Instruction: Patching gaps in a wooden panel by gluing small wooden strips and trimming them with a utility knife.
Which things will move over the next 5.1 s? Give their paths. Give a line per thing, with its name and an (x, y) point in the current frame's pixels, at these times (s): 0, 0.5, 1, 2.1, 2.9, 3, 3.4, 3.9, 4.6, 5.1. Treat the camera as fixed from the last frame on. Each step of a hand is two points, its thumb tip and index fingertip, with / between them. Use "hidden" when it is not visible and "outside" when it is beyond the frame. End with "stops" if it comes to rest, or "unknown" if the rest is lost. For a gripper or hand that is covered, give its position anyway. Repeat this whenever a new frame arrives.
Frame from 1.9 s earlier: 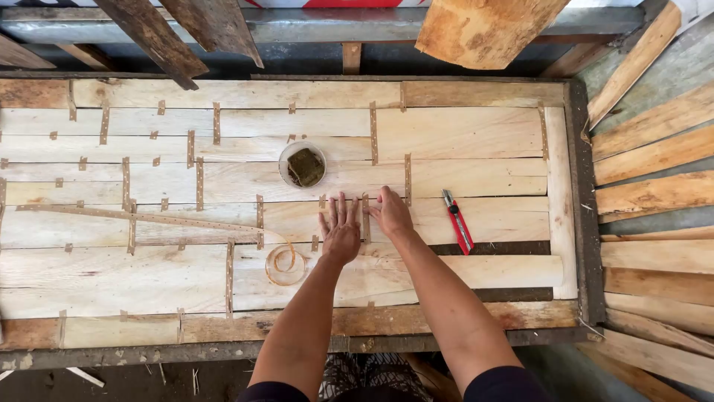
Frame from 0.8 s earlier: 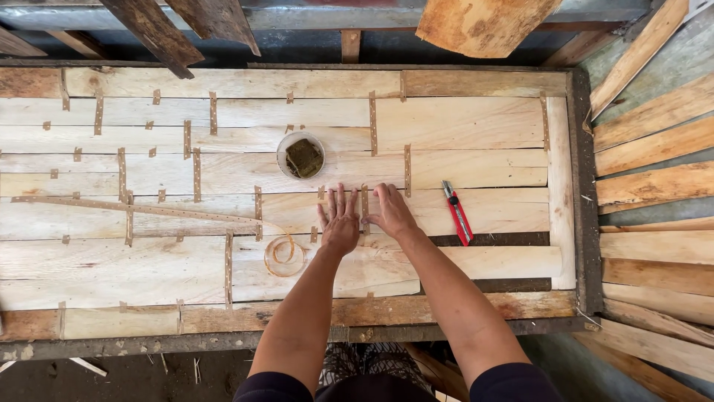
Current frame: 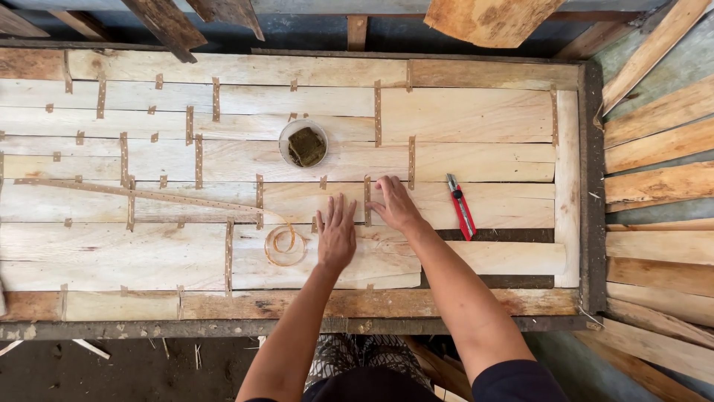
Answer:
left hand: (351, 223)/(353, 199) (361, 235)/(355, 210) (359, 236)/(354, 211) stops
right hand: (366, 206)/(378, 186) (364, 210)/(379, 191) (363, 217)/(376, 190) (342, 191)/(353, 181) (330, 167)/(331, 151) (357, 186)/(357, 169) (363, 240)/(365, 215) (363, 230)/(365, 218) (374, 245)/(367, 228) (372, 243)/(368, 216)

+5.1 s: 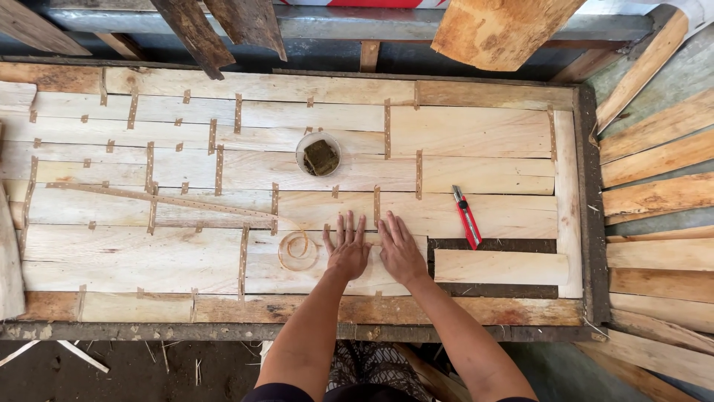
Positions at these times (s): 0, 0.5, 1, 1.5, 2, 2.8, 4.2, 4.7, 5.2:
right hand: (383, 247)/(380, 220) (384, 243)/(388, 217) (345, 193)/(345, 168) (338, 183)/(342, 183) (334, 190)/(343, 176) (387, 250)/(382, 225) (378, 238)/(394, 211) (373, 235)/(396, 199) (369, 229)/(394, 201)

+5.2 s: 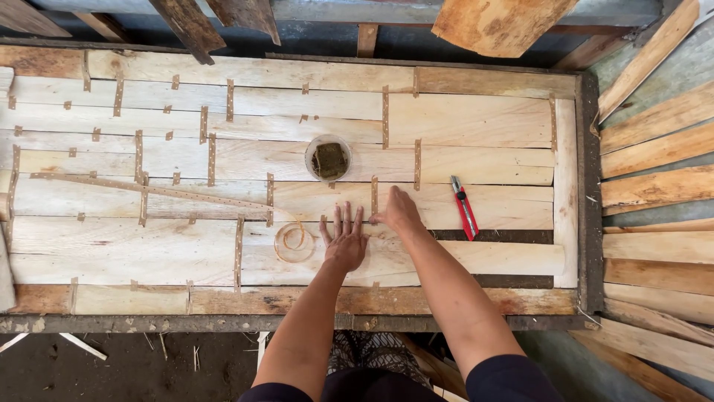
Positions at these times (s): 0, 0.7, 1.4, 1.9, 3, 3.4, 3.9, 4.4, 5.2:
right hand: (367, 221)/(393, 192) (367, 217)/(393, 196) (374, 225)/(392, 189) (377, 225)/(393, 186) (374, 191)/(389, 185) (373, 182)/(394, 185) (375, 170)/(391, 187) (370, 194)/(390, 186) (369, 226)/(378, 202)

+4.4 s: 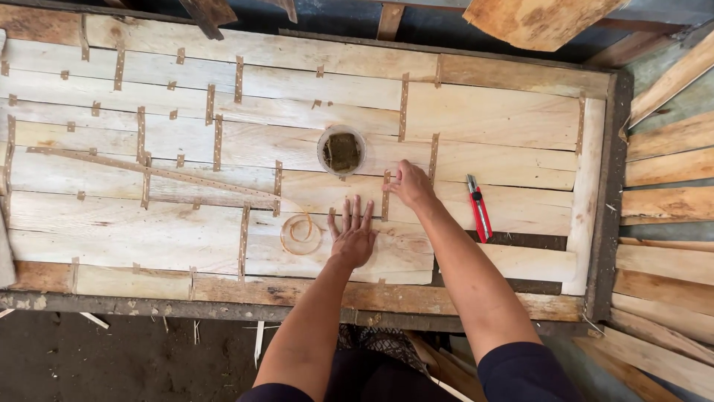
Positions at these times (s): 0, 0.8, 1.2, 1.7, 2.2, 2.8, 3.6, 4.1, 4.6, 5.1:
short pale wood veneer strip: (512, 262) (512, 262) (512, 262) (512, 262) (512, 271) (502, 264) (504, 256) (507, 254) (502, 249) (499, 247)
left hand: (375, 230)/(370, 200) (372, 235)/(371, 201) (365, 250)/(369, 222) (378, 273)/(372, 246) (383, 272)/(372, 251) (394, 265)/(390, 244) (420, 272)/(428, 250) (440, 274)/(450, 246) (440, 269)/(448, 244) (436, 268)/(447, 243)
right hand: (381, 190)/(401, 182) (377, 223)/(389, 200) (392, 257)/(390, 252) (409, 282)/(407, 269) (456, 279)/(455, 255) (453, 276)/(454, 250) (456, 267)/(456, 244) (485, 249)/(502, 226) (504, 251)/(526, 233) (505, 251)/(527, 234)

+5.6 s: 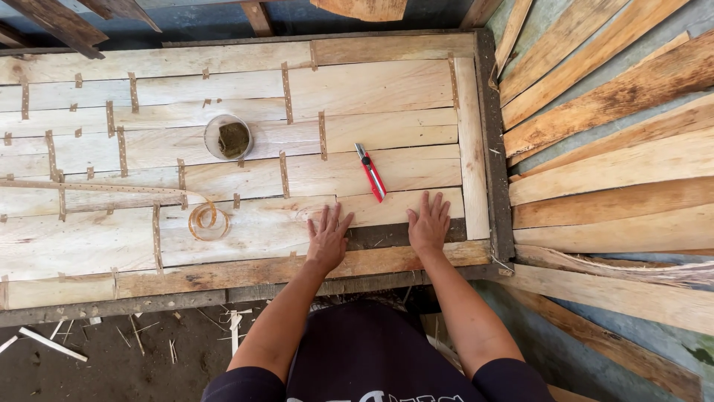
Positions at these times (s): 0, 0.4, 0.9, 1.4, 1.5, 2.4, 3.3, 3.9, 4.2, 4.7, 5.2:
red utility knife: (370, 172) (370, 172) (370, 172) (370, 172) (370, 172) (381, 181) (375, 208) (378, 204) (377, 203) stops
left hand: (343, 238)/(351, 212) (345, 237)/(352, 213) (350, 216)/(345, 200) (349, 213)/(347, 190) (349, 213)/(346, 187) (346, 211)/(342, 179) stops
right hand: (408, 210)/(427, 191) (408, 211)/(428, 191) (409, 212)/(429, 193) (407, 212)/(429, 191) (406, 208)/(424, 187) (381, 188)/(385, 179) (374, 215)/(382, 207) (365, 215)/(382, 207) stops

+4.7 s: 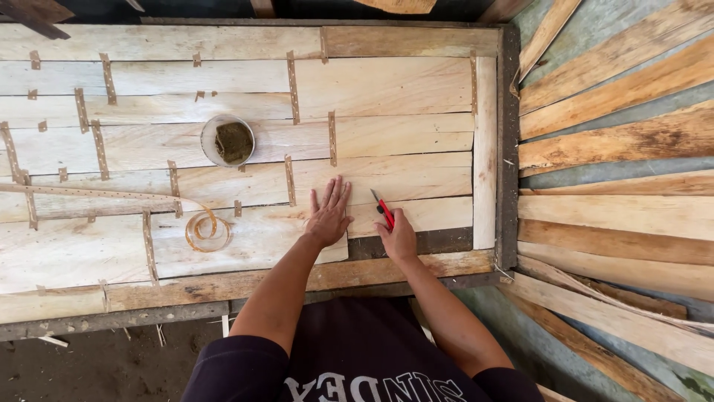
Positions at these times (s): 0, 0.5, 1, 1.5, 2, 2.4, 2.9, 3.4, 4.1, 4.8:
red utility knife: (385, 212) (384, 212) (378, 215) (374, 211) (375, 210) (372, 205) (368, 204) (367, 202) (371, 202) (373, 203)
right hand: (374, 224)/(389, 218) (374, 223)/(388, 217) (386, 216)/(383, 212) (376, 212)/(373, 202) (378, 212)/(376, 202) (373, 205)/(374, 198) (370, 206)/(370, 199) (370, 202)/(369, 198) (370, 203)/(370, 198) (375, 203)/(375, 200)

